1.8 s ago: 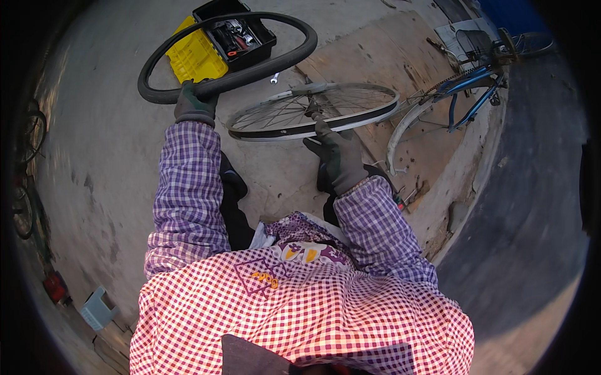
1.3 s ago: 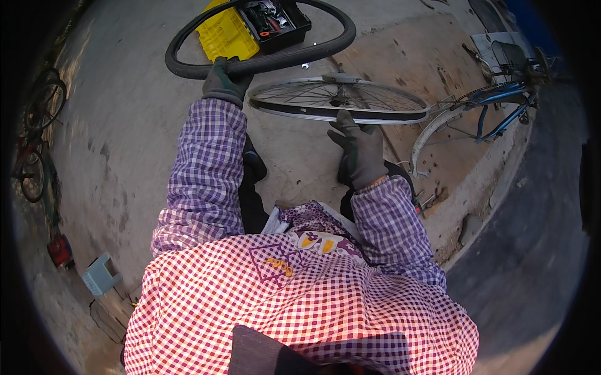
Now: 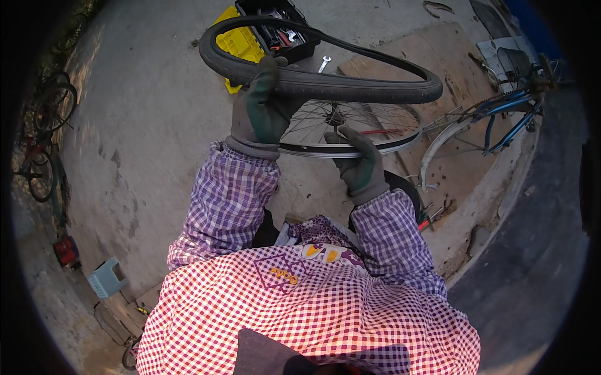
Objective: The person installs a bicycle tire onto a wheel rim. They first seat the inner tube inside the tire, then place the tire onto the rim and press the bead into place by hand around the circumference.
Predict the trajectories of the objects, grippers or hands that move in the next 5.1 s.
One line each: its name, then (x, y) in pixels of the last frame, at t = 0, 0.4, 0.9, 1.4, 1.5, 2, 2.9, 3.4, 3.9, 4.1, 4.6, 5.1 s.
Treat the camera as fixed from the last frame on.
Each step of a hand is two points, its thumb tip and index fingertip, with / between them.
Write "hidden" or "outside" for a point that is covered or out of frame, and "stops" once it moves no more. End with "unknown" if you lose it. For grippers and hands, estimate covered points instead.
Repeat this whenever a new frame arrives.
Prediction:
black bicycle tire with inner tube: (317, 64) (346, 96) (344, 119) (351, 184) (348, 182) (346, 186) stops
silver spoked bicycle wheel: (335, 119) (339, 112) (339, 122) (349, 173) (348, 172) (346, 177) (347, 182) stops
left hand: (262, 65)/(279, 60) (314, 96)/(326, 98) (300, 136)/(311, 132) (327, 203)/(333, 198) (325, 206)/(332, 200) (326, 214)/(335, 210) (320, 210)/(330, 208) stops
right hand: (355, 138)/(343, 129) (382, 125)/(361, 117) (354, 142)/(340, 136) (355, 190)/(349, 178) (354, 193)/(348, 180) (364, 194)/(348, 184) (352, 207)/(347, 187) (349, 210)/(346, 189) unknown

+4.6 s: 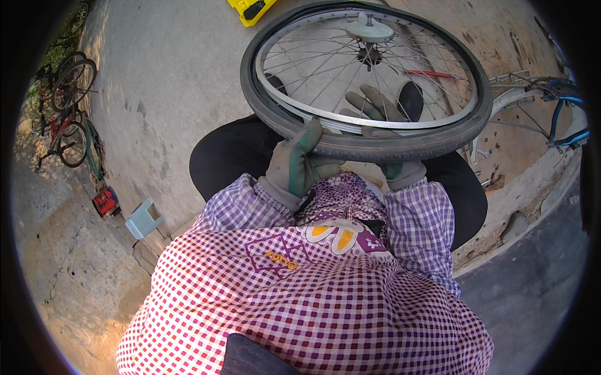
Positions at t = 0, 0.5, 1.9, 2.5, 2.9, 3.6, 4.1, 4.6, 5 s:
black bicycle tire with inner tube: (366, 81) (367, 78) (372, 82) (375, 83) (375, 86) (350, 91) (353, 100) (347, 100) (344, 101)
silver spoked bicycle wheel: (368, 68) (369, 67) (375, 72) (378, 71) (377, 75) (353, 80) (358, 91) (352, 89) (348, 90)
left hand: (311, 122)/(331, 131) (307, 115)/(329, 129) (320, 136)/(332, 153) (313, 133)/(331, 143) (317, 139)/(331, 148) (307, 138)/(315, 146) (309, 138)/(313, 145) (307, 141)/(312, 149) (305, 141)/(308, 150)
right hand: (370, 125)/(366, 90) (390, 122)/(366, 93) (389, 153)/(378, 144) (391, 158)/(382, 146) (390, 162)/(382, 150) (390, 127)/(395, 122) (359, 132)/(377, 118) (357, 136)/(375, 111) (353, 138)/(371, 111)

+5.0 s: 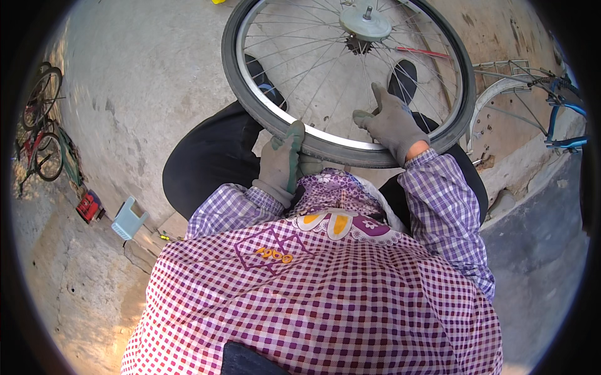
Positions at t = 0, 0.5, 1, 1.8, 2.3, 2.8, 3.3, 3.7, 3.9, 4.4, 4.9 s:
black bicycle tire with inner tube: (348, 73) (351, 74) (363, 73) (365, 78) (363, 76) (361, 70) (364, 73) (386, 77) (390, 79) (382, 76) outside
silver spoked bicycle wheel: (353, 60) (356, 60) (369, 61) (371, 67) (369, 66) (366, 60) (368, 64) (390, 69) (394, 70) (386, 67) outside
left hand: (300, 122)/(304, 132) (299, 119)/(305, 133) (307, 115)/(313, 133) (314, 119)/(321, 137) (311, 119)/(317, 131) (316, 109)/(325, 126) (325, 135)/(322, 152) (334, 141)/(344, 123) (337, 138)/(348, 125) (341, 130)/(351, 119) (342, 23)/outside
right hand: (358, 117)/(380, 86) (356, 118)/(376, 94) (349, 128)/(380, 95) (343, 140)/(345, 140) (326, 160)/(345, 139) (324, 153)/(350, 130) (342, 152)/(358, 131) (358, 154)/(379, 135) (359, 156)/(382, 136) (363, 151)/(384, 125) (393, 23)/outside

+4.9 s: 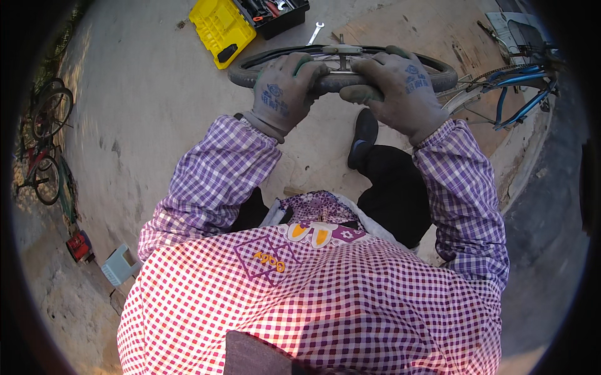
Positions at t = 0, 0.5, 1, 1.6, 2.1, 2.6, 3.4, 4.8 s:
black bicycle tire with inner tube: (343, 69) (341, 43) (341, 28) (354, 40) (352, 53) (364, 60) (364, 68) (417, 88)
silver spoked bicycle wheel: (343, 66) (341, 46) (341, 32) (356, 36) (354, 48) (366, 53) (367, 62) (418, 82)
left hand: (315, 90)/(321, 65) (308, 50)/(312, 22) (308, 35)/(307, 0) (316, 66)/(323, 35) (320, 84)/(335, 39) (313, 96)/(321, 74) (308, 106)/(328, 76) (348, 103)/(364, 78)
right hand: (347, 95)/(357, 67) (357, 44)/(352, 23) (363, 30)/(364, 9) (381, 79)/(388, 44) (363, 95)/(386, 63) (375, 123)/(399, 92) (372, 130)/(392, 103) (411, 125)/(411, 105)

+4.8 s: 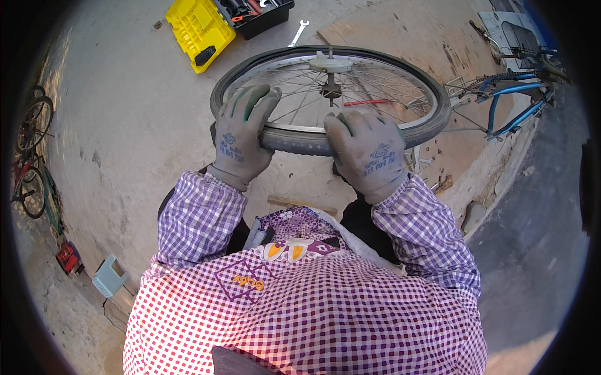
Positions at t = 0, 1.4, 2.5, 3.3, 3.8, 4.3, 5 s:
black bicycle tire with inner tube: (331, 100) (309, 102) (285, 106) (308, 115) (282, 122) (292, 119) (299, 120)
silver spoked bicycle wheel: (331, 94) (308, 94) (284, 97) (310, 108) (284, 116) (294, 112) (302, 114)
left hand: (269, 133)/(275, 106) (278, 155)/(282, 137) (277, 164)/(286, 141) (309, 174)/(316, 162) (285, 167)/(288, 156) (292, 174)/(296, 162) (298, 184)/(301, 173)
right hand: (330, 140)/(322, 120) (381, 122)/(386, 107) (356, 134)/(365, 112) (418, 110)/(412, 113) (378, 97)/(375, 101) (392, 84)/(388, 92) (400, 86)/(394, 93)

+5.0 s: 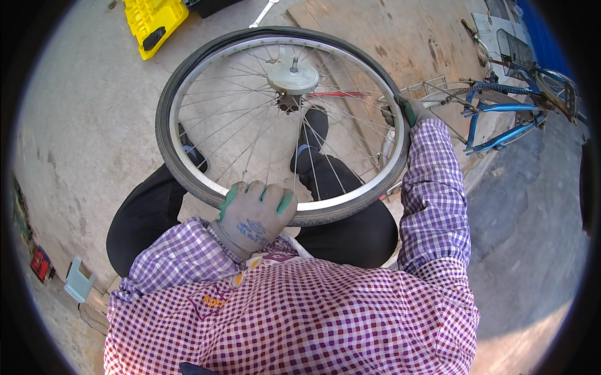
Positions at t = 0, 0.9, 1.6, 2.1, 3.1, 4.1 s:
black bicycle tire with inner tube: (283, 125) (245, 132) (240, 136) (227, 145) (227, 154) (188, 170)
silver spoked bicycle wheel: (286, 117) (251, 124) (244, 129) (230, 138) (229, 146) (189, 163)
left hand: (281, 208)/(286, 197) (244, 228)/(245, 219) (234, 231)/(234, 223) (225, 230)/(229, 220) (138, 159)/(145, 158) (105, 165)/(116, 167)
right hand: (396, 96)/(387, 101) (366, 101)/(375, 104) (366, 100)/(372, 108) (354, 154)/(352, 150) (357, 158)/(354, 154) (338, 173)/(339, 164)

